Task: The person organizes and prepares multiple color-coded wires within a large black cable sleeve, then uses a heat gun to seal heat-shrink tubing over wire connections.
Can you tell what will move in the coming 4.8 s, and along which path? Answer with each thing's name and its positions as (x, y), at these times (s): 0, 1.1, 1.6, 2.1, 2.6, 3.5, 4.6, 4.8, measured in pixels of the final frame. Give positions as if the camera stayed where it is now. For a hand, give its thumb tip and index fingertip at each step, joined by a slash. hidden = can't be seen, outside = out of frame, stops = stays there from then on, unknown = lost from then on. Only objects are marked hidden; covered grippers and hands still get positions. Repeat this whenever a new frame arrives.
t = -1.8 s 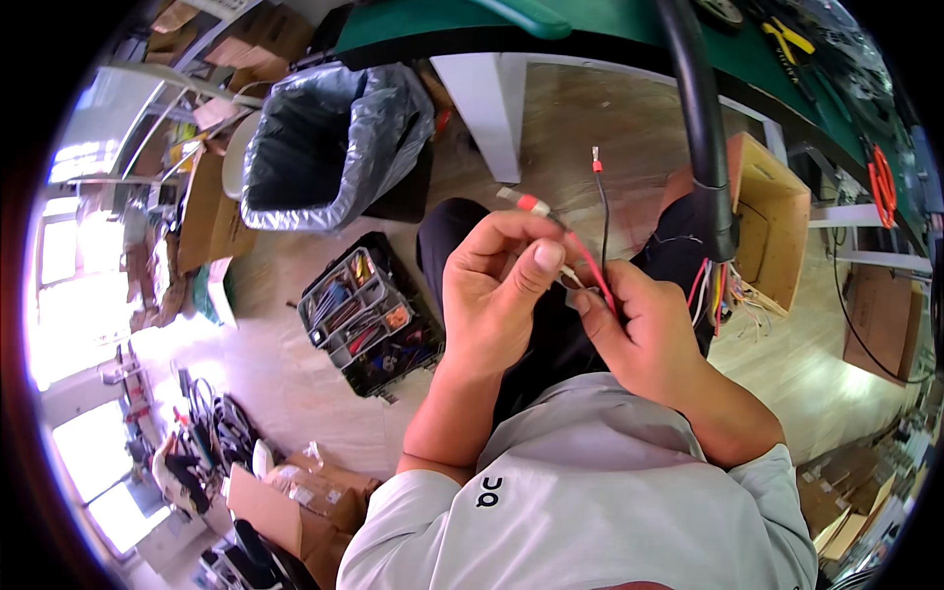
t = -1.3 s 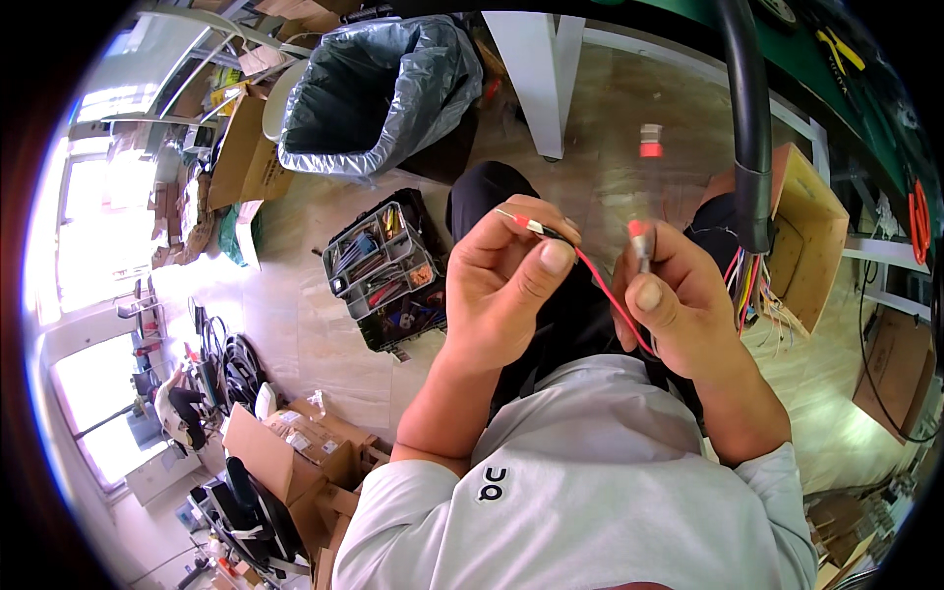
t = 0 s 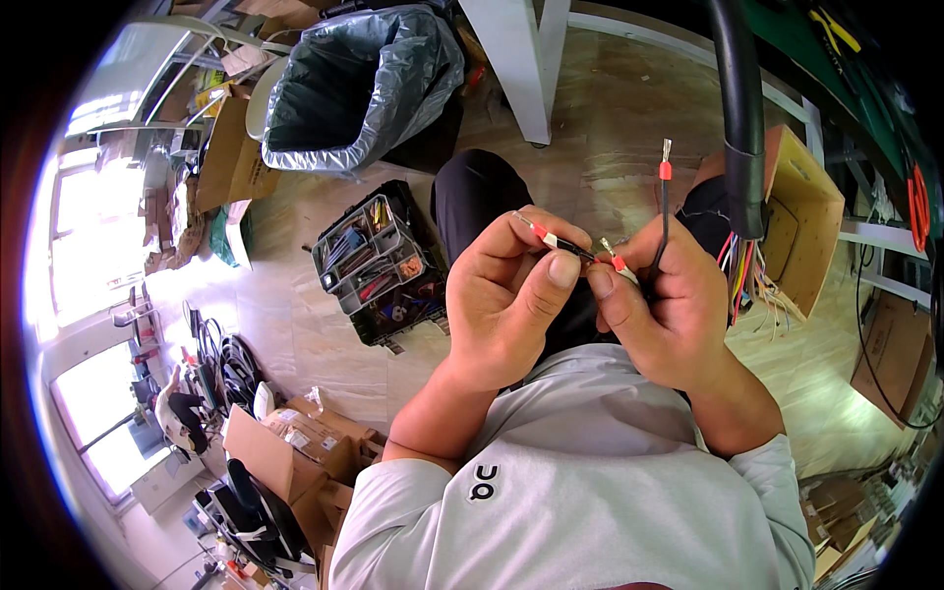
piece of black electrical tape: (574, 249) (578, 237) (576, 247) (587, 243) (592, 239) (580, 246) (584, 253) (588, 250)
left hand: (566, 262)/(571, 240) (564, 242)/(570, 229) (575, 256)/(570, 249) (576, 250)/(572, 243) (578, 243)/(574, 243) (564, 248)/(574, 246) (573, 259)/(576, 255) (578, 262)/(577, 257)
right hand: (593, 276)/(616, 274) (604, 269)/(620, 266) (589, 273)/(619, 270) (610, 263)/(617, 275) (610, 258)/(629, 274) (591, 275)/(620, 276) stops

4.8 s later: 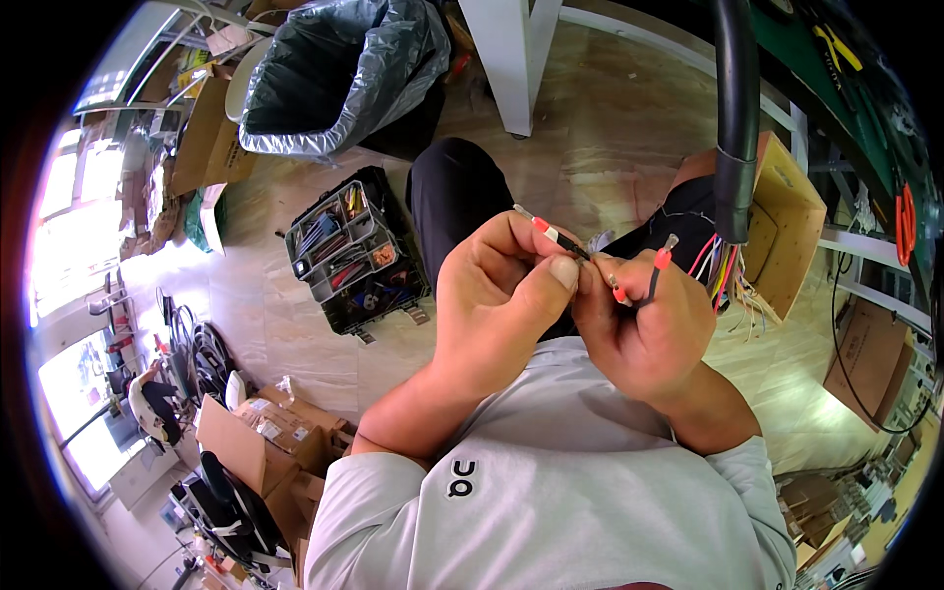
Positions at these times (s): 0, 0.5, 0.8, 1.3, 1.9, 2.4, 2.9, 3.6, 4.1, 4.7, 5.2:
piece of black electrical tape: (572, 246) (559, 256) (559, 256) (574, 250) (589, 236) (593, 250) (594, 252) (615, 241) (614, 251) stops
left hand: (561, 258)/(560, 253) (550, 262)/(542, 263) (553, 261)/(541, 263) (563, 251)/(554, 247) (582, 243)/(571, 236) (573, 251)/(556, 248) (572, 248)/(558, 248) (596, 247)/(592, 231) (593, 255)/(585, 241) (610, 247)/(603, 234) (597, 233)/(584, 224)
right hand: (578, 276)/(603, 272) (564, 282)/(591, 271) (573, 281)/(596, 281) (608, 251)/(603, 273) (627, 243)/(611, 269) (649, 257)/(620, 296) (601, 274)/(625, 268) (624, 264)/(635, 269) (636, 267)/(629, 271) (672, 264)/(634, 284) (664, 280)/(637, 298)

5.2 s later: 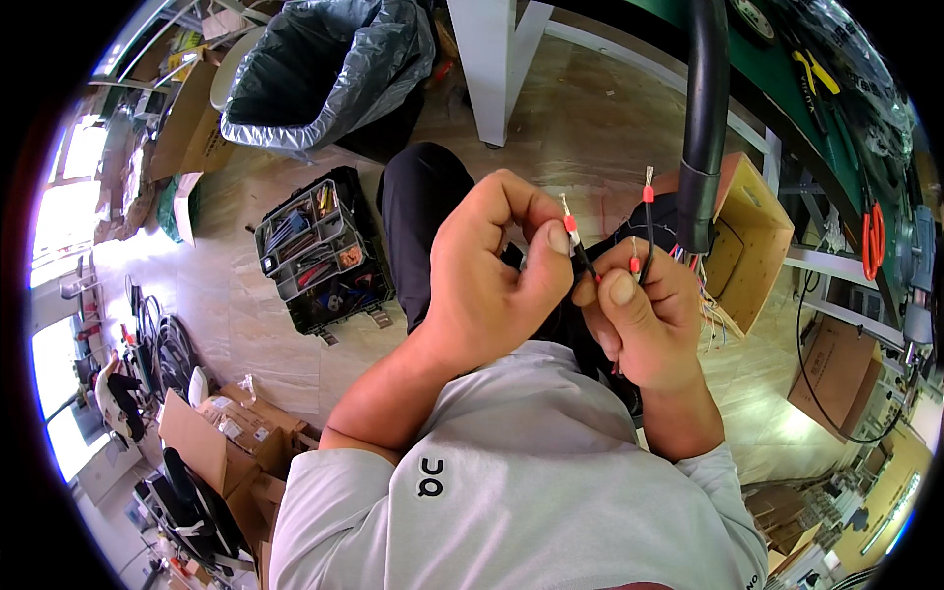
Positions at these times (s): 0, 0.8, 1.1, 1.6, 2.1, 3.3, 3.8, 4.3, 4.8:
black cable with color-coded wires: (695, 236) (696, 237) (697, 237) (700, 238) (701, 235) (692, 188) (689, 204) (707, 229) (679, 219)
piece of black electrical tape: (581, 257) (585, 278) (598, 290) (571, 274) (427, 156) hidden hidden hidden hidden
left hand: (560, 235)/(548, 226) (553, 225)/(547, 221) (529, 193)/(541, 206) (573, 269)/(559, 248) (411, 149)/(430, 157) (309, 60)/(316, 63) (293, 54)/(286, 52) (610, 348)/(615, 305) (560, 251)/(572, 259)
right hand: (622, 280)/(596, 299) (618, 306)/(595, 325) (618, 313)/(604, 327) (571, 294)/(589, 290) (680, 311)/(644, 329) (635, 225)/(629, 243) (660, 265)/(651, 280) (628, 216)/(629, 214) (737, 347)/(740, 335)

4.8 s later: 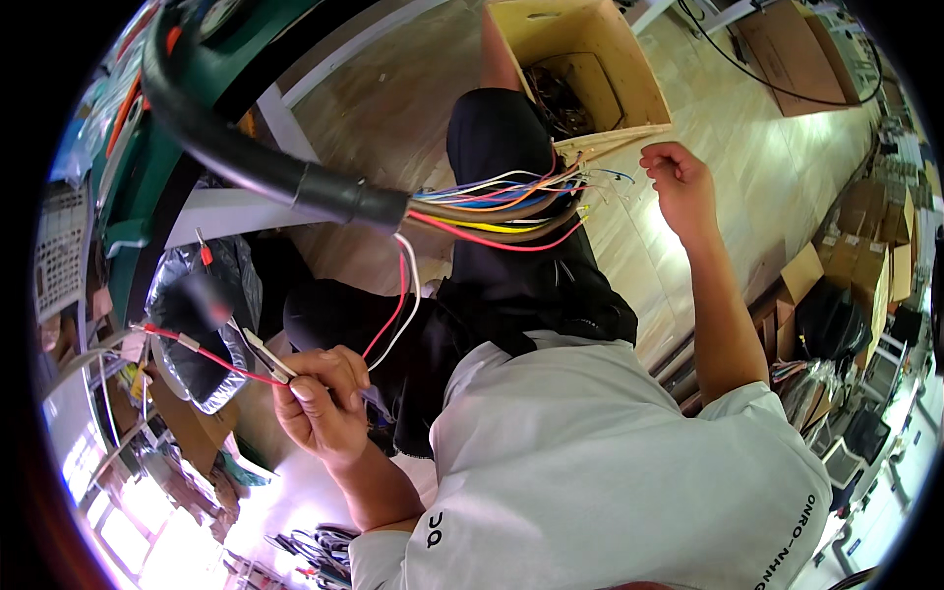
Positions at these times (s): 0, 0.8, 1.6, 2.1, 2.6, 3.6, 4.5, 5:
black cable with color-coded wires: (376, 206) (363, 211) (274, 212) (307, 221) (336, 236) (311, 263) (403, 192) (384, 208)
piece of black electrical tape: hidden hidden (391, 191) (322, 307) (299, 328) (244, 330) hidden hidden
left hand: (295, 392)/(327, 363) (298, 346)/(331, 348) (361, 209)/(359, 182) (302, 317)/(299, 287) (302, 340)/(298, 321) (247, 332)/(244, 328) (169, 350)/(181, 354) (399, 326)/(396, 313)
right hand: (650, 160)/(642, 146) (745, 133)/(718, 137) (413, 201)/(382, 163) (345, 311)/(352, 297) (328, 320)/(314, 316) (338, 378)/(359, 377) (645, 128)/(617, 122) (618, 221)/(606, 228)

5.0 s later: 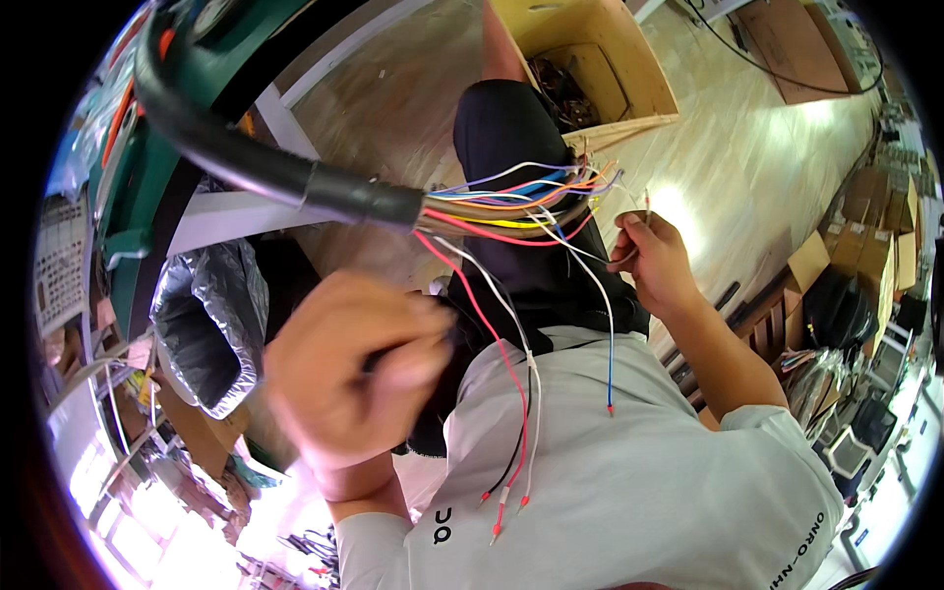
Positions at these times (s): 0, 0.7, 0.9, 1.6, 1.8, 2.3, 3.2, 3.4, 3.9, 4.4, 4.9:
black cable with color-coded wires: (391, 205) (346, 215) (343, 217) (384, 200) (247, 193) (209, 215) (262, 232) (261, 248) (256, 242) (270, 295) (313, 278)
piece of black electrical tape: hidden hidden hidden (715, 15) outside (299, 197) (336, 258) (343, 291) (343, 276) (316, 337) (373, 378)
left hand: (422, 334)/(416, 319) (591, 200)/(584, 185) (578, 200)/(571, 186) (624, 167)/(609, 162) (415, 118)/(385, 94) (283, 232)/(282, 213) (317, 279)/(298, 298) (324, 307)/(304, 323) (315, 287)/(308, 307) (242, 318)/(266, 312) (305, 395)/(335, 374)
right hand: (632, 212)/(620, 220) (699, 175)/(683, 215) (716, 162)/(698, 191) (676, 89)/(640, 78) (558, 101)/(523, 105) (357, 250)/(360, 216) (376, 288)/(390, 267) (373, 307)/(385, 295) (368, 306)/(399, 287) (345, 348)/(386, 366) (419, 378)/(469, 377)

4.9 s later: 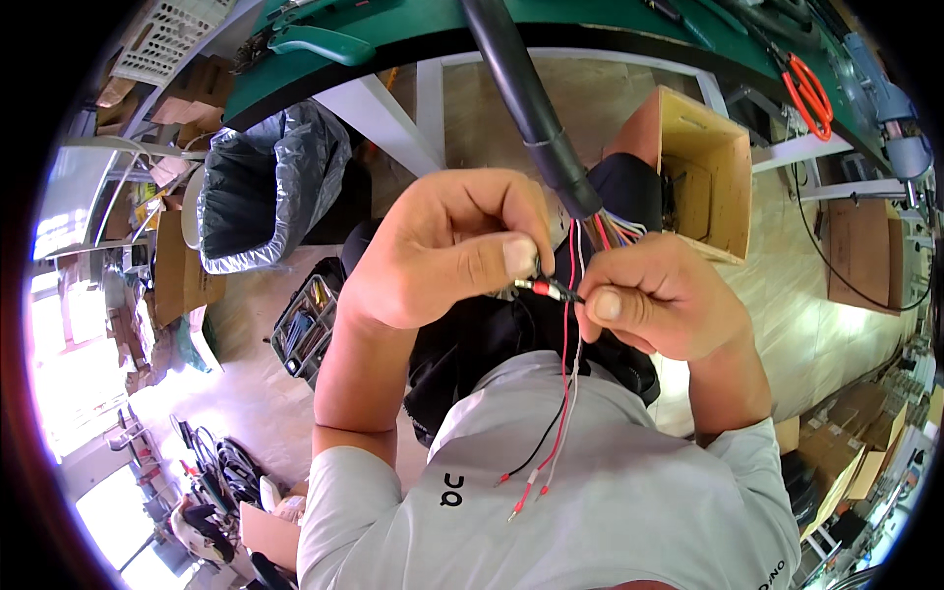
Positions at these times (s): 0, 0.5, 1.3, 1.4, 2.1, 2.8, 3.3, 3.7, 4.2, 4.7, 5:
black cable with color-coded wires: (575, 195) (581, 195) (573, 196) (572, 196) (573, 197) (567, 193) (603, 195) (604, 196) (557, 191) (532, 184) (541, 188)
piece of black electrical tape: (558, 286) (559, 238) (522, 242) (512, 236) (462, 200) (303, 152) hidden hidden hidden hidden hidden
left hand: (531, 257)/(527, 266) (538, 271)/(538, 259) (454, 179)/(484, 185) (441, 175)/(473, 181) (431, 181)/(460, 185) (292, 162)/(295, 151) (226, 212)/(222, 211) (230, 198)/(231, 186) (610, 295)/(597, 224) (598, 276)/(608, 252) (618, 277)/(621, 254)
right hand: (594, 304)/(597, 333) (584, 231)/(576, 276) (540, 285)/(557, 292) (538, 282)/(557, 279) (546, 308)/(545, 295) (598, 276)/(589, 273) (755, 243)/(735, 249) (775, 255)/(757, 255) (717, 279)/(716, 297) (710, 280)/(713, 276) (678, 265)/(680, 238)

